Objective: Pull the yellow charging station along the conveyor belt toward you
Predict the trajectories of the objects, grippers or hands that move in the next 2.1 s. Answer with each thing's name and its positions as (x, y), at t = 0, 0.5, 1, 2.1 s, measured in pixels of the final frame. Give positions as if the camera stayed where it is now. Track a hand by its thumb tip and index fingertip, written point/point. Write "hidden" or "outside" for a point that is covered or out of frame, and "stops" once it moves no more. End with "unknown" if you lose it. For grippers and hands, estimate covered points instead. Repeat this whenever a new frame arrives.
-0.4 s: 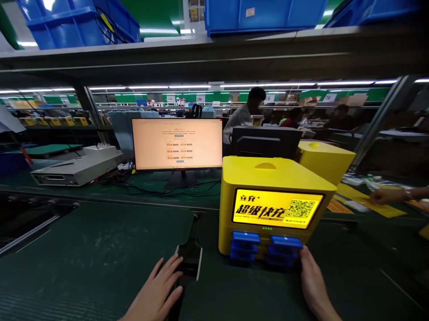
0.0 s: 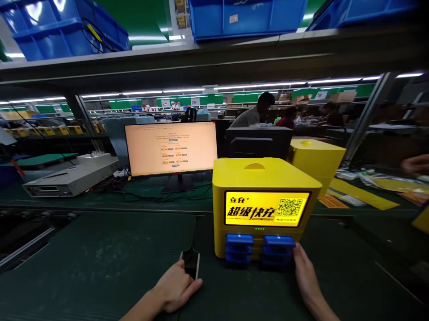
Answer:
yellow charging station: (263, 210) (259, 210) (160, 211) (160, 213)
dark green conveyor pallet: (101, 267) (119, 269) (95, 293) (88, 317)
left hand: (202, 279)/(188, 299) (230, 285)/(215, 301) (232, 292)/(234, 274) (125, 240)/(119, 230)
right hand: (296, 244)/(288, 237) (284, 246)/(280, 237) (192, 248)/(198, 229) (167, 241)/(189, 218)

